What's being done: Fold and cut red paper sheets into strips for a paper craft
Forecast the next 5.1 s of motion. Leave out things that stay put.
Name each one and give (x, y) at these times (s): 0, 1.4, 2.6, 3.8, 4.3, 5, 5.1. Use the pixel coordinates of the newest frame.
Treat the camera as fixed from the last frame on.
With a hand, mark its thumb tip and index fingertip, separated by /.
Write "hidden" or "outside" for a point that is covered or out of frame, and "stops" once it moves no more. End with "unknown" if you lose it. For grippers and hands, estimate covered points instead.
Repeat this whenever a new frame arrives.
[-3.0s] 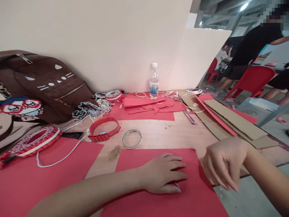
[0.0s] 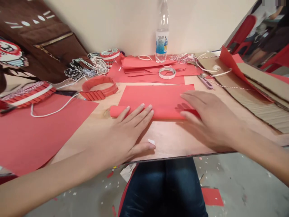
red paper sheet: (157, 102) (158, 100) (160, 103) (156, 106) (152, 106) stops
left hand: (154, 145)/(154, 114) (154, 146)/(154, 116) (156, 150)/(153, 118) (116, 148)/(123, 122) (133, 160)/(134, 127) (136, 154)/(133, 126) (136, 154)/(133, 126)
right hand: (182, 114)/(179, 104) (176, 147)/(166, 118) (175, 145)/(167, 120) (175, 146)/(168, 121) (134, 125)/(140, 130) (152, 128)/(154, 128) (159, 128)/(161, 129)

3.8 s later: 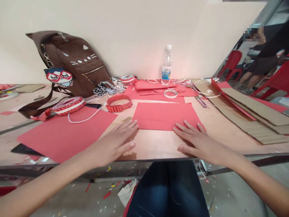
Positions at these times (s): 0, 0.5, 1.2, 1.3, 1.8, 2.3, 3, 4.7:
left hand: (137, 145)/(140, 127) (150, 153)/(148, 132) (151, 151)/(146, 132) (151, 151)/(146, 132) unknown
right hand: (180, 147)/(173, 129) (149, 130)/(153, 133) (162, 134)/(163, 134) (167, 134)/(168, 135) (184, 134)/(187, 135) (193, 134)/(198, 135) (227, 121)/(232, 130) (154, 154)/(141, 137)

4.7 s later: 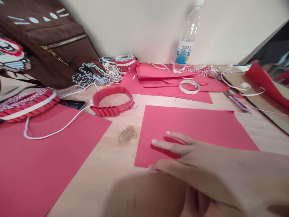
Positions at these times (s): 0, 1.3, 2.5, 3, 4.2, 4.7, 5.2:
red paper sheet: (192, 133) (188, 149) (175, 135) (176, 135) (182, 138) (206, 134) (223, 150)
right hand: outside/(157, 178) (251, 196)/(222, 179) unknown

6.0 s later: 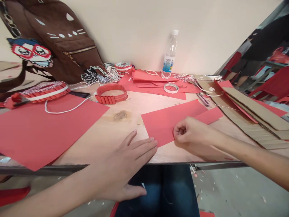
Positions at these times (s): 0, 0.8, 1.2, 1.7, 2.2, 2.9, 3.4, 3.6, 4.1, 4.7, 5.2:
red paper sheet: (180, 121) (179, 120) (178, 120) (169, 123) (157, 118) (161, 124) (163, 125) (162, 125) (166, 124) (164, 124) (163, 125)
left hand: (145, 192)/(158, 153) (145, 188)/(156, 152) (144, 194)/(156, 153) (132, 192)/(140, 153) (141, 160)/(146, 142) (147, 149)/(145, 145) (149, 149)/(152, 137) (149, 147)/(153, 135) (153, 151)/(154, 132) (159, 169)/(154, 129) (158, 177)/(159, 134)
right hand: (181, 140)/(180, 142) (211, 124)/(213, 127) (219, 117)/(224, 123) (202, 119)/(198, 113) (180, 138)/(175, 137) (173, 142)/(169, 134) (178, 143)/(169, 137) (177, 144)/(171, 128) (188, 133)/(179, 136) (172, 140)/(169, 120) (178, 152)/(171, 127)

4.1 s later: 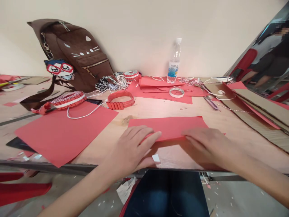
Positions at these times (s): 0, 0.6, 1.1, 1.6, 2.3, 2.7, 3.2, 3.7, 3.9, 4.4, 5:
red paper sheet: (171, 128) (170, 128) (169, 129) (169, 130) (169, 131) (170, 133) (170, 135) (170, 136) (170, 136) (168, 135) (167, 134)
left hand: (158, 154)/(159, 136) (164, 173)/(159, 133) (163, 181)/(164, 138) (163, 181)/(163, 140) (154, 149)/(151, 130) (149, 148)/(148, 131) (148, 153)/(149, 133) (162, 177)/(163, 141) (159, 186)/(159, 144) (131, 195)/(137, 149) (132, 176)/(134, 147)
right hand: (194, 138)/(185, 140) (178, 145)/(175, 124) (184, 157)/(176, 131) (181, 161)/(172, 136) (179, 160)/(170, 137) (177, 159)/(167, 140) (178, 157)/(165, 145) (178, 164)/(166, 151) (180, 173)/(167, 148) (183, 170)/(167, 148) (135, 153)/(134, 151)

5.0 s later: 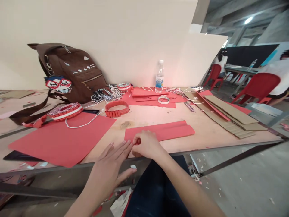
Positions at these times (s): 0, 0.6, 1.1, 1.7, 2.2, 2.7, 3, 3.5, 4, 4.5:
red paper sheet: (159, 132) (158, 132) (157, 132) (159, 132) (157, 135) (160, 135) (155, 132) (157, 132) (158, 132) (157, 97)
left hand: (135, 168)/(134, 145) (132, 161)/(131, 144) (131, 161)/(132, 143) (132, 162)/(132, 144) (141, 148)/(142, 142) (145, 150)/(145, 140) (141, 136)/(145, 134) (153, 143)/(153, 133) (153, 149)/(153, 133) (156, 107)/(152, 110)
right hand: (136, 149)/(134, 148) (148, 144)/(149, 145) (173, 139)/(176, 138) (209, 131)/(208, 131) (162, 147)/(156, 136) (166, 142)/(165, 142) (166, 131)/(167, 132) (162, 125)/(162, 128) (159, 142)/(154, 131) (183, 75)/(185, 70)

